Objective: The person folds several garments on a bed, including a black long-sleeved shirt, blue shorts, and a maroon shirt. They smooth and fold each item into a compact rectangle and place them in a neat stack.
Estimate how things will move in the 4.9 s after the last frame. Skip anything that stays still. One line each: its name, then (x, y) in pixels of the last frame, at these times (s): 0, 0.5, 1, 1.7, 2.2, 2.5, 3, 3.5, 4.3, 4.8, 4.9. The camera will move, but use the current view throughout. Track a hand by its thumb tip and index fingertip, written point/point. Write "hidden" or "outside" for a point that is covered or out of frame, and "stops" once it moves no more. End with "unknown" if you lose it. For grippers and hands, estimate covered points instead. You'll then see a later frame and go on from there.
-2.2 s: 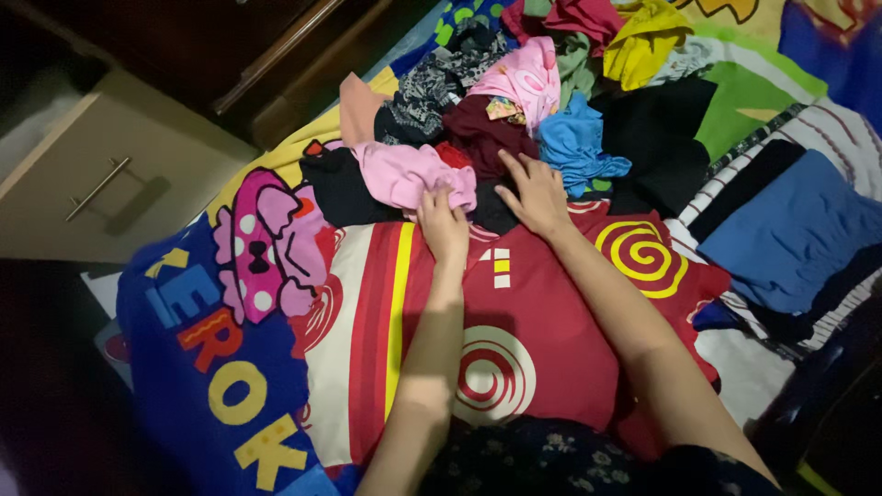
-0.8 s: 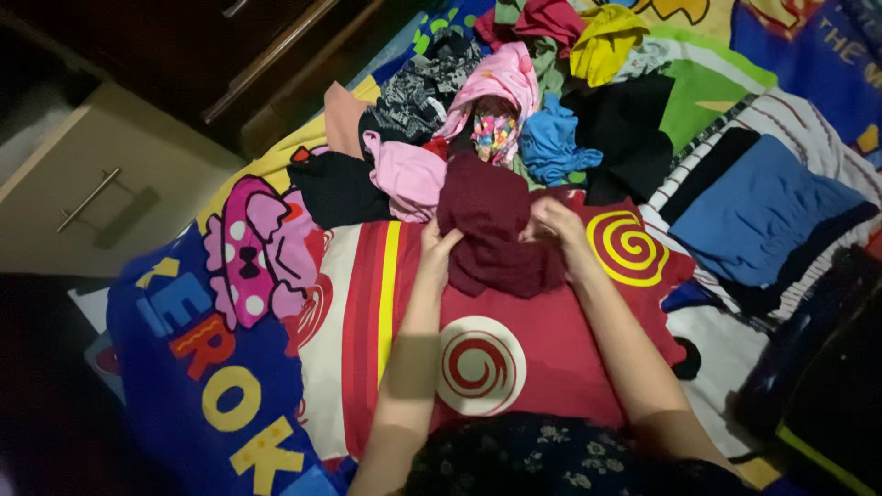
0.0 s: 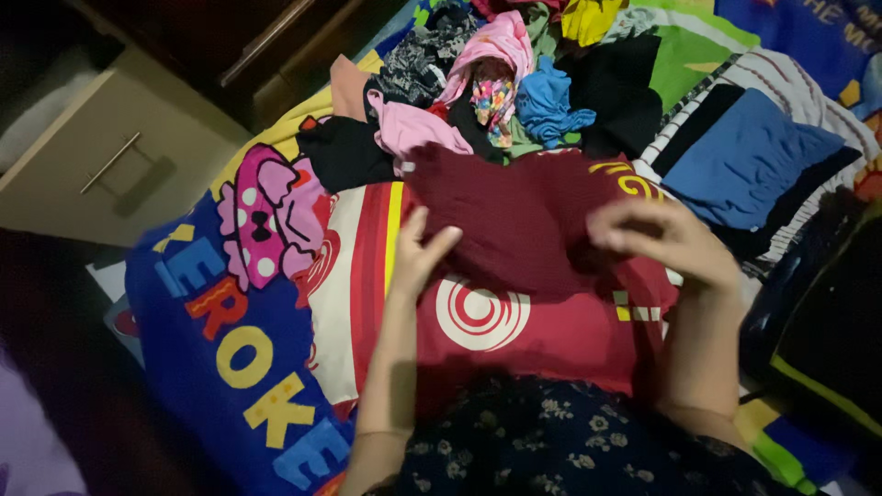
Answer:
maroon garment: (517, 220) (507, 232) (513, 218) (499, 217) (602, 91) (523, 220) (524, 220) (474, 203) (518, 220) (522, 240) (520, 241)
left hand: (456, 230)/(448, 205) (465, 247)/(459, 232) (463, 194)/(467, 175) (424, 185)/(422, 165) (405, 107)/(408, 68) (395, 232)/(396, 217) (476, 254)/(455, 245) (448, 254)/(437, 255) (422, 244)/(403, 230) (415, 268)/(409, 243) (423, 283)/(416, 257)
right hand: (610, 247)/(596, 233) (528, 249)/(549, 232) (570, 210)/(567, 190) (596, 131)/(589, 136) (773, 56)/(793, 47) (584, 306)/(558, 274) (630, 196)/(654, 190) (541, 129)/(547, 108) (653, 202)/(664, 195) (653, 253)/(648, 230) (639, 278)/(636, 249)

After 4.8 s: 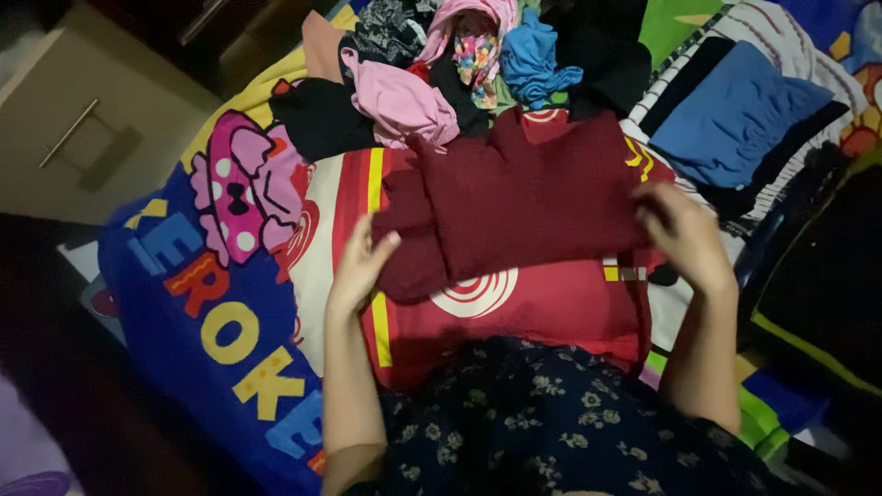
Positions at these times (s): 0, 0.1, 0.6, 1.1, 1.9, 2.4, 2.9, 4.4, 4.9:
maroon garment: (507, 204) (505, 206) (504, 197) (503, 192) (503, 176) (513, 193) (508, 216) (511, 210) (523, 208)
left hand: (396, 236)/(390, 211) (405, 252)/(398, 226) (420, 193)/(397, 190) (365, 165)/(357, 167) (421, 236)/(404, 216) (393, 224)/(379, 195) (408, 266)/(391, 235) (400, 216)/(411, 206) (382, 214)/(392, 204)
right hand: (641, 215)/(636, 191) (627, 241)/(624, 211) (598, 142)/(623, 135) (640, 114)/(663, 104) (606, 186)/(632, 201) (642, 170)/(657, 168) (639, 216)/(653, 191) (612, 179)/(627, 173) (684, 213)/(689, 202)

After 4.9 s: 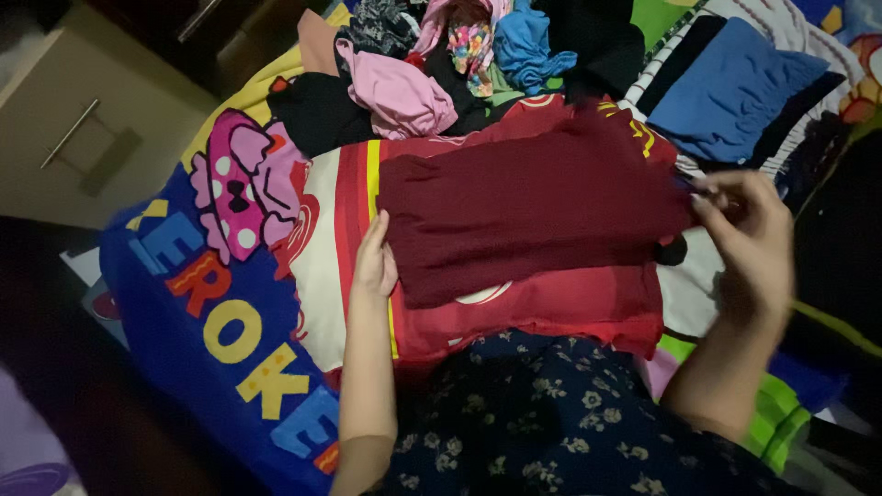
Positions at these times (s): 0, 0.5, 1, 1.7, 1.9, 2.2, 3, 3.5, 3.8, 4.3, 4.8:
maroon garment: (526, 207) (515, 222) (525, 218) (524, 209) (511, 211) (517, 213) (529, 205) (502, 209) (552, 194) (565, 202) (599, 199)
left hand: (382, 216)/(392, 205) (391, 202)/(404, 193) (367, 176)/(398, 165) (396, 188)/(367, 167) (418, 156)/(403, 131) (401, 149)/(393, 145) (415, 175)/(401, 146) (371, 155)/(358, 137) (509, 75)/(498, 48) (516, 131)/(504, 116) (520, 224)/(503, 224)
right hand: (694, 208)/(698, 195) (613, 150)/(628, 138) (674, 126)/(680, 135) (647, 109)/(667, 91) (587, 150)/(614, 109) (556, 176)/(566, 137) (411, 289)/(403, 263) (430, 279)/(422, 258) (597, 260)/(592, 235) (610, 244)/(649, 218) (688, 167)/(736, 133)

